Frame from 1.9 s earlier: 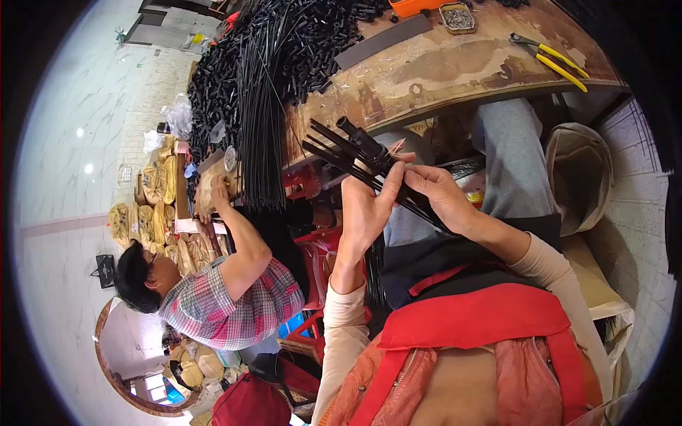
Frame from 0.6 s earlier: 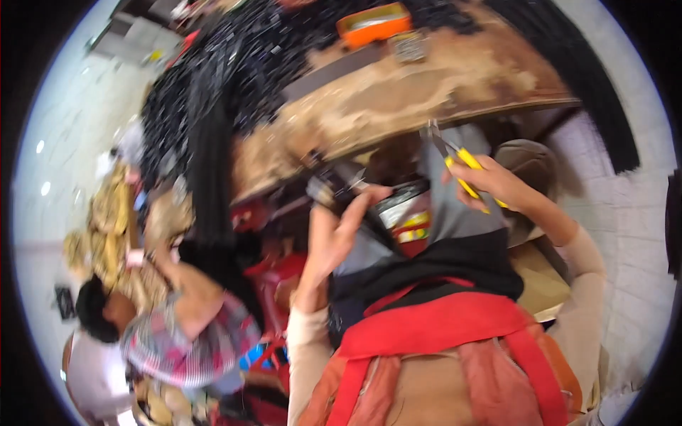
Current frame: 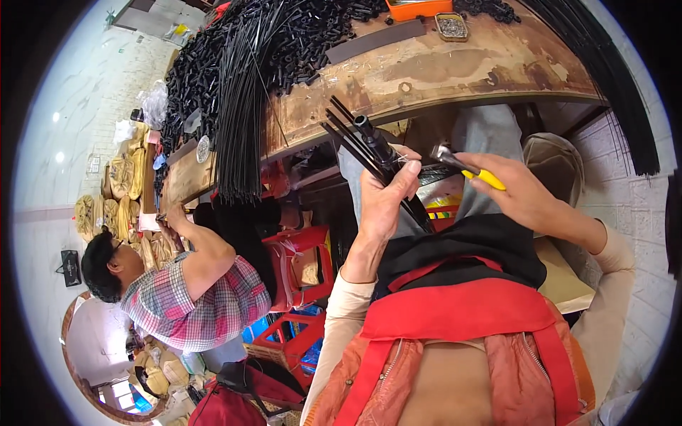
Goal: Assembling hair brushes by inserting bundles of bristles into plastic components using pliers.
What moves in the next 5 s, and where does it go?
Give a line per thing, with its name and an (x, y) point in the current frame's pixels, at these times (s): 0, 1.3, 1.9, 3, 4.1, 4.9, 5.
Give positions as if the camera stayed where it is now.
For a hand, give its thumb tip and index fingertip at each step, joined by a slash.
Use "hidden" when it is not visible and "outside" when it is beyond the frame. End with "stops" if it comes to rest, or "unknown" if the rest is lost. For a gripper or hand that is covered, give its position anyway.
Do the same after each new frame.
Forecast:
bundle of black rods with plastic hub: (389, 170) (417, 163) (410, 163) (390, 152) (399, 156) (403, 163) (399, 163)
yellow-handled pliers: (472, 170) (494, 188) (483, 181) (471, 147) (473, 144) (468, 149) (470, 149)
left hand: (414, 164)/(412, 152) (437, 173)/(448, 148) (421, 171)/(431, 169) (407, 142)/(412, 153) (421, 160)/(417, 165) (434, 165)/(429, 129) (421, 152)/(431, 128)
right hand: (478, 181)/(462, 159) (488, 225)/(480, 221) (483, 170)/(495, 224) (479, 168)/(458, 137) (488, 176)/(457, 138) (484, 174)/(477, 137) (488, 170)/(477, 129)

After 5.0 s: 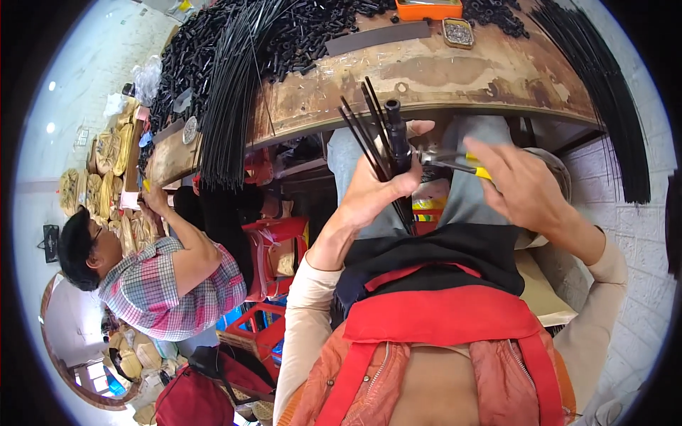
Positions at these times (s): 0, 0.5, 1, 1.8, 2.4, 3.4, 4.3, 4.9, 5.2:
bundle of black rods with plastic hub: (392, 166) (407, 163) (405, 163) (409, 168) (381, 144) (386, 143) (401, 159) (414, 160) (409, 161)
yellow-handled pliers: (469, 166) (487, 161) (473, 173) (473, 185) (478, 138) (478, 10) (476, 123) (477, 136) (468, 137)
left hand: (417, 160)/(428, 134) (400, 131)/(434, 125) (392, 126)/(437, 141) (393, 141)/(426, 152) (361, 120)/(395, 106) (375, 120)/(416, 118) (386, 132)/(428, 128) (403, 133)/(442, 134) (399, 135)/(436, 134)
right hand: (482, 184)/(477, 143) (502, 186)/(489, 139) (472, 198)/(475, 186) (472, 194)/(468, 216) (470, 156)/(479, 158) (463, 18)/(463, 23) (442, 152)/(437, 139) (444, 156)/(443, 150) (441, 156)/(439, 145)

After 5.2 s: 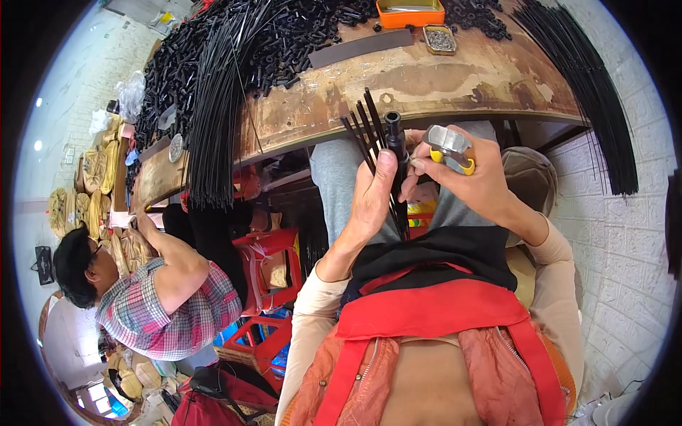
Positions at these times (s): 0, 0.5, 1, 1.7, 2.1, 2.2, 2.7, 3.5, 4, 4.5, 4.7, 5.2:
bundle of black rods with plastic hub: (394, 174) (390, 173) (385, 177) (394, 178) (363, 177) (309, 166) (391, 181) (415, 194) (411, 197) (393, 185) (370, 160) (373, 159)
yellow-handled pliers: (451, 150) (442, 145) (447, 187) (464, 183) (420, 161) (425, 119) (456, 83) stops
small black plastic cap: hidden hidden hidden hidden hidden hidden hidden hidden hidden (375, 27) (375, 27) (362, 58)
left hand: (383, 150)/(419, 144) (372, 147)/(417, 142) (370, 147)/(410, 168) (378, 150)/(419, 171) (336, 146)/(373, 141) (276, 144)/(312, 126) (223, 174)/(250, 141) (400, 179)/(409, 163) (411, 183)/(398, 174) (391, 180)/(390, 167) (365, 148)/(363, 137) (376, 149)/(368, 139)
right hand: (425, 167)/(423, 156) (416, 160)/(419, 137) (448, 200)/(444, 191) (465, 201)/(466, 198) (426, 173)/(432, 152) (431, 133)/(440, 111) (482, 221)/(485, 186) (418, 180)/(418, 169) (418, 188)/(430, 170) (399, 164)/(405, 146) (383, 57)/(375, 48) (369, 59)/(362, 56)

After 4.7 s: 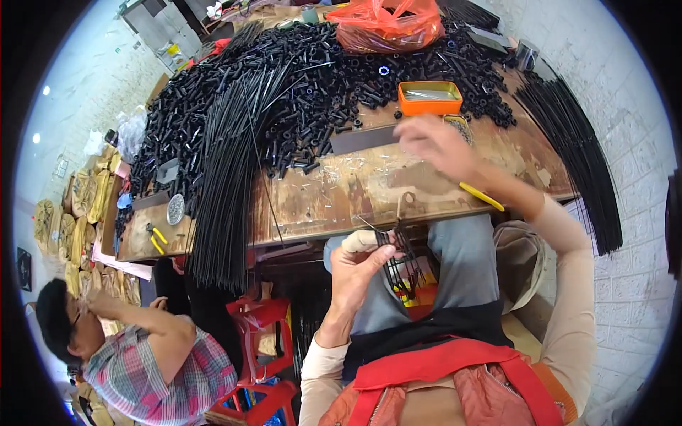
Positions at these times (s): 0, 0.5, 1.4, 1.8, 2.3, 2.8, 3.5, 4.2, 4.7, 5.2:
bundle of black rods with plastic hub: (397, 264) (398, 262) (456, 304) (458, 309) (474, 300) (500, 289) (429, 280) (390, 293) (389, 287) (408, 257)
small black plastic cap: (397, 114) (391, 154) (487, 269) (488, 273) (500, 265) (519, 259) (415, 245) (360, 258) (361, 245) (381, 221)
left hand: (393, 252)/(392, 241) (401, 251)/(394, 241) (466, 289)/(471, 264) (475, 290)/(477, 269) (481, 278)/(483, 264) (501, 269)/(505, 261) (431, 257)/(415, 229) (376, 267)/(366, 239) (372, 254)/(368, 220) (395, 231)/(389, 202)
right hand: (411, 155)/(405, 144) (399, 156)/(390, 151) (493, 264)/(476, 257) (498, 270)/(497, 262) (502, 272)/(509, 257) (521, 272)/(520, 248) (423, 273)/(419, 261) (384, 279)/(383, 271) (387, 275)/(392, 272) (435, 248)/(441, 238)

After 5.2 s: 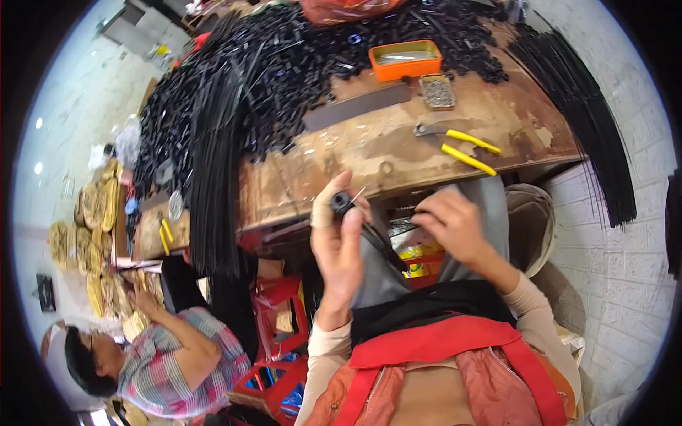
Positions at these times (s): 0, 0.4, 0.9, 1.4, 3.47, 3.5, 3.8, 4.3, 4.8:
bundle of black rods with plastic hub: (375, 236) (392, 223) (390, 280) (395, 309) (394, 293) (394, 292) (392, 285) (376, 241) (372, 272)
yellow-handled pliers: (458, 145) (451, 140) (431, 252) (444, 294) (439, 279) (439, 280) (440, 287) (430, 95) (425, 91)
small black plastic cap: (341, 201) (370, 187) (364, 254) (380, 289) (376, 267) (376, 265) (376, 261) (337, 210) (372, 256)
left hand: (357, 210)/(350, 179) (392, 192)/(385, 177) (389, 261)/(390, 216) (412, 304)/(404, 254) (396, 283)/(400, 258) (395, 281)/(398, 259) (391, 273)/(393, 261) (344, 216)/(361, 192) (373, 274)/(403, 218)
right hand: (419, 220)/(424, 209) (462, 152)/(464, 133) (441, 236)/(414, 205) (467, 288)/(448, 265) (443, 286)/(448, 280) (444, 286)/(449, 281) (441, 292)/(458, 301) (445, 99)/(443, 93) (439, 95)/(435, 88)

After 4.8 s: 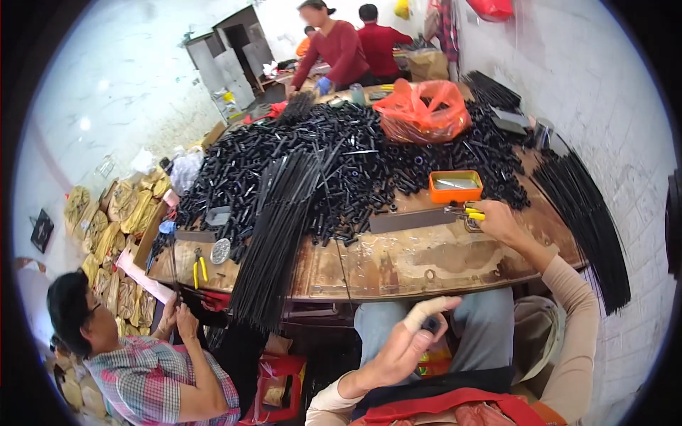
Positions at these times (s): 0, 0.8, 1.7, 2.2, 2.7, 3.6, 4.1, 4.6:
bundle of black rods with plastic hub: (428, 335) (432, 359) (437, 340) (419, 347) (420, 357) (436, 352) (435, 351) (430, 346)
yellow-handled pliers: (469, 213) (482, 321) (525, 232) (529, 235) (475, 286) (483, 299) (481, 300) (471, 331)
small black plastic cap: (430, 324) (431, 334) (434, 305) (418, 305) (413, 325) (437, 319) (436, 318) (433, 311)
left hand: (435, 332)/(453, 302) (421, 338)/(445, 310) (433, 308)/(446, 291) (416, 308)/(436, 291) (410, 329)/(428, 306) (433, 321)/(452, 298) (432, 321)/(450, 294) (427, 315)/(447, 316)
right hand: (479, 217)/(476, 211) (452, 338)/(450, 333) (515, 231)/(510, 230) (518, 232)/(521, 231) (445, 317)/(445, 313) (458, 321)/(450, 318) (451, 318)/(446, 308) (474, 344)/(467, 333)

